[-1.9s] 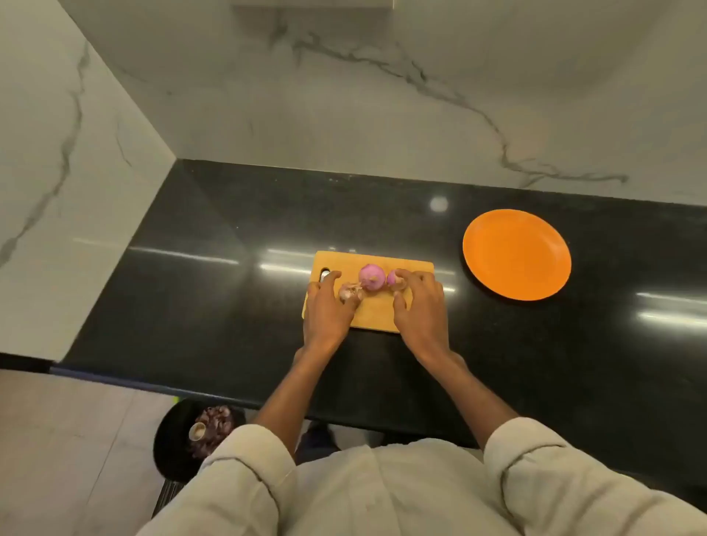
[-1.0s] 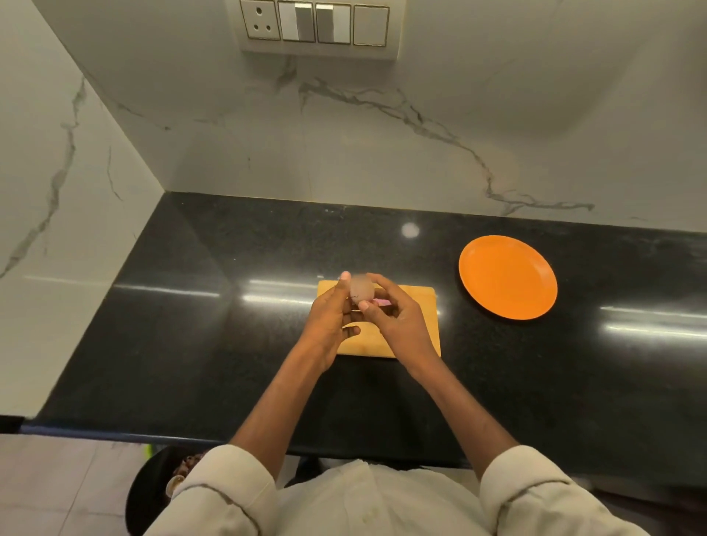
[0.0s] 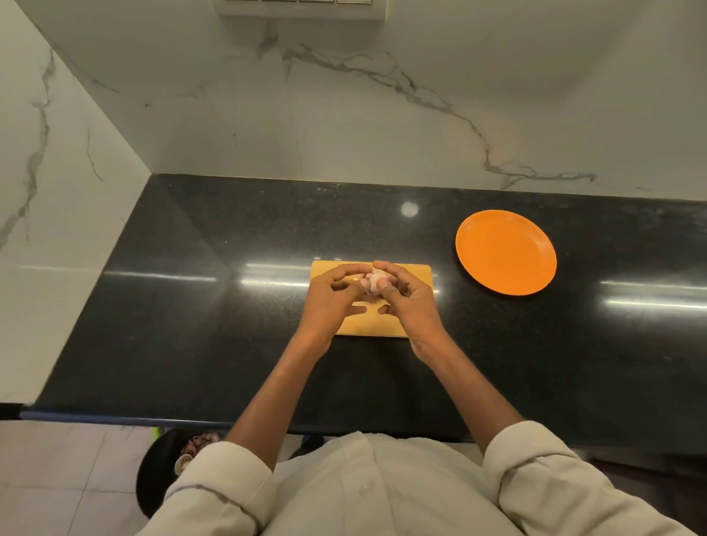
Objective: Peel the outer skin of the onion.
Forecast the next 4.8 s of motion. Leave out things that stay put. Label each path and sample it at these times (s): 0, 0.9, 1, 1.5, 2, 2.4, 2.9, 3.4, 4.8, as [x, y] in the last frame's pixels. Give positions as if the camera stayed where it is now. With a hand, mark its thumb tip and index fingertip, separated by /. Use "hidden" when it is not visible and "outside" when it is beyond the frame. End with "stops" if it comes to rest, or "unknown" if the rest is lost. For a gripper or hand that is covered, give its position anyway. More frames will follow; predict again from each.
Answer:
small pale pink onion: [377, 283] [378, 280] [379, 280] [384, 278] [388, 278] [388, 281] [388, 281] [390, 276] [392, 263]
left hand: [366, 283]/[369, 272] [359, 274]/[363, 273] [363, 275]/[365, 272] [357, 275]/[365, 274] [378, 279]/[375, 274] [380, 284]/[376, 278] [381, 286]/[380, 280] [375, 280]/[374, 279] [370, 264]/[371, 264]
right hand: [380, 280]/[377, 264] [385, 277]/[378, 263] [387, 279]/[381, 263] [390, 286]/[387, 265] [390, 286]/[394, 267] [386, 288]/[390, 268] [385, 284]/[391, 265] [389, 282]/[394, 263] [399, 271]/[398, 254]

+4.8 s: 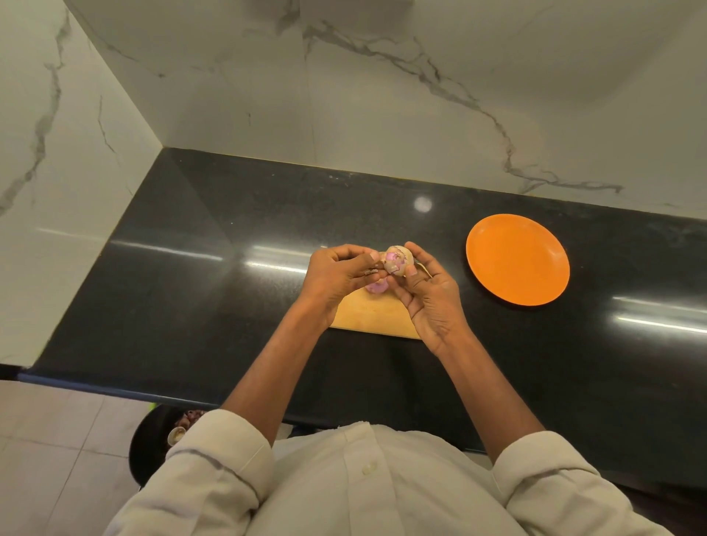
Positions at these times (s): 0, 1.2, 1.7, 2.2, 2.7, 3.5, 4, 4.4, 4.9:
small pale pink onion: [398, 261] [405, 251] [402, 261] [392, 277] stops
left hand: [375, 260]/[376, 260] [380, 259]/[380, 257] [376, 275]/[378, 273] [383, 270]/[381, 267] [389, 280]/[380, 276] [378, 280]/[381, 275] [381, 278]/[377, 277] [379, 279]/[375, 281] [377, 268]/[374, 270]
right hand: [405, 270]/[404, 252] [415, 252]/[406, 237] [414, 255]/[394, 253] [394, 270]/[389, 259] [388, 279]/[388, 260] [395, 279]/[392, 263] [392, 276]/[384, 265] [390, 276]/[383, 265] [393, 274]/[387, 261]

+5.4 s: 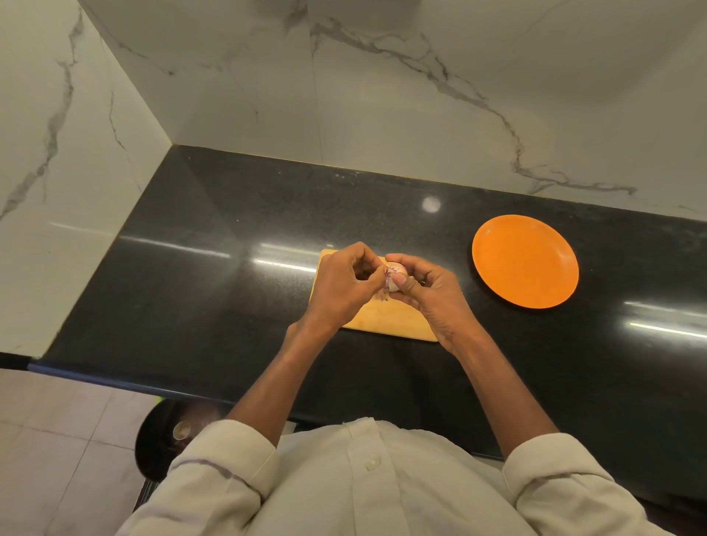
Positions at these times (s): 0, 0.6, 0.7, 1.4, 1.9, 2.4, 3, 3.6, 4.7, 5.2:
small pale pink onion: [394, 276] [395, 272] [393, 274] [396, 266] [397, 268] [397, 262] [398, 268] [394, 262] [372, 307] [378, 295]
left hand: [384, 271]/[377, 271] [384, 269]/[381, 261] [383, 269]/[381, 265] [379, 259]/[376, 257] [383, 265]/[378, 266] [377, 257]/[370, 256] [391, 270]/[388, 267] [380, 264]/[381, 258] [362, 302]/[363, 295] [377, 290]/[366, 291]
right hand: [395, 275]/[389, 259] [397, 274]/[395, 257] [397, 276]/[395, 260] [399, 278]/[398, 254] [400, 276]/[398, 253] [399, 266]/[404, 247] [398, 273]/[402, 255] [401, 266]/[399, 251] [370, 301]/[367, 292] [376, 291]/[377, 278]

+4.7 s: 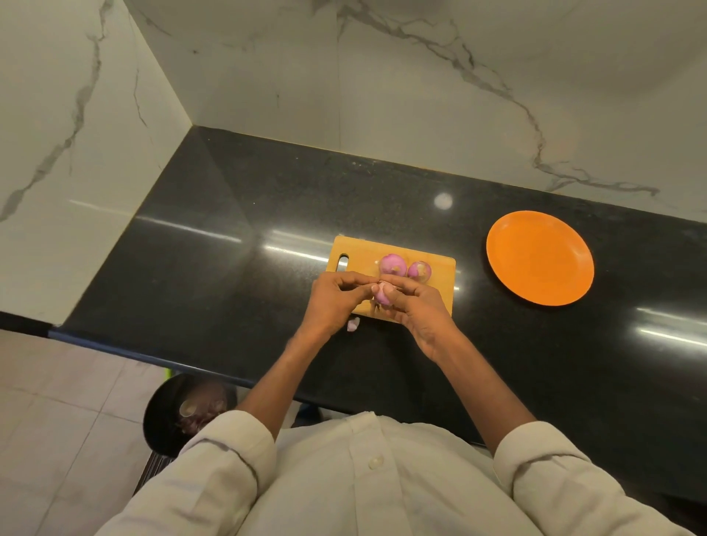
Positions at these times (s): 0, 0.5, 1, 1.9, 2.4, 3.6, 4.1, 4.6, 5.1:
small pale pink onion: [384, 294] [391, 282] [392, 283] [396, 282] [397, 283] [396, 272] [400, 272] [399, 275] [391, 276]
left hand: [375, 288]/[376, 282] [391, 277]/[379, 278] [384, 282]/[383, 273] [387, 280]/[386, 266] [386, 279]/[386, 266] [392, 268]/[384, 274] [395, 264]/[383, 272] [391, 264]/[380, 271] [371, 273]/[366, 275]
right hand: [383, 288]/[380, 279] [390, 278]/[391, 266] [394, 281]/[394, 268] [405, 278]/[395, 264] [404, 277]/[391, 265] [402, 265]/[394, 253] [402, 266]/[398, 251] [396, 268]/[397, 255] [397, 271]/[393, 260]

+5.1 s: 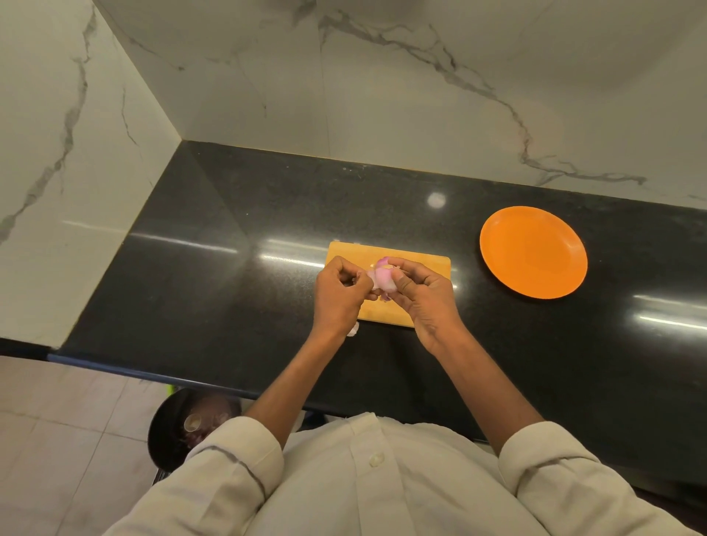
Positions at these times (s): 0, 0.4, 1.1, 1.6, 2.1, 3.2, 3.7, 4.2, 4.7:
left hand: [367, 277]/[362, 279] [373, 280]/[377, 276] [370, 282]/[369, 286] [366, 288]/[364, 281] [379, 281]/[382, 274] [377, 278]/[370, 275] [379, 277]/[379, 268] [381, 277]/[379, 273] [382, 276]/[381, 278]
right hand: [392, 273]/[388, 263] [387, 276]/[386, 267] [389, 274]/[385, 271] [386, 293]/[387, 271] [386, 291]/[389, 270] [391, 284]/[390, 261] [391, 277]/[390, 264] [393, 285]/[392, 265] [390, 287]/[388, 265]

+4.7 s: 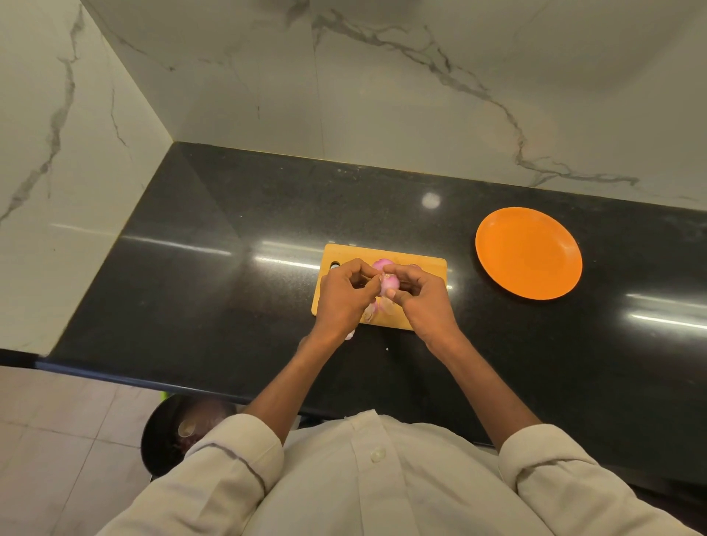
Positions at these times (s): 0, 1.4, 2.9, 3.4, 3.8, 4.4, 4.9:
left hand: [378, 279]/[378, 281] [379, 270]/[374, 267] [371, 284]/[370, 282] [376, 274]/[377, 268] [368, 269]/[368, 270] [386, 281]/[382, 271] [366, 277]/[367, 277]

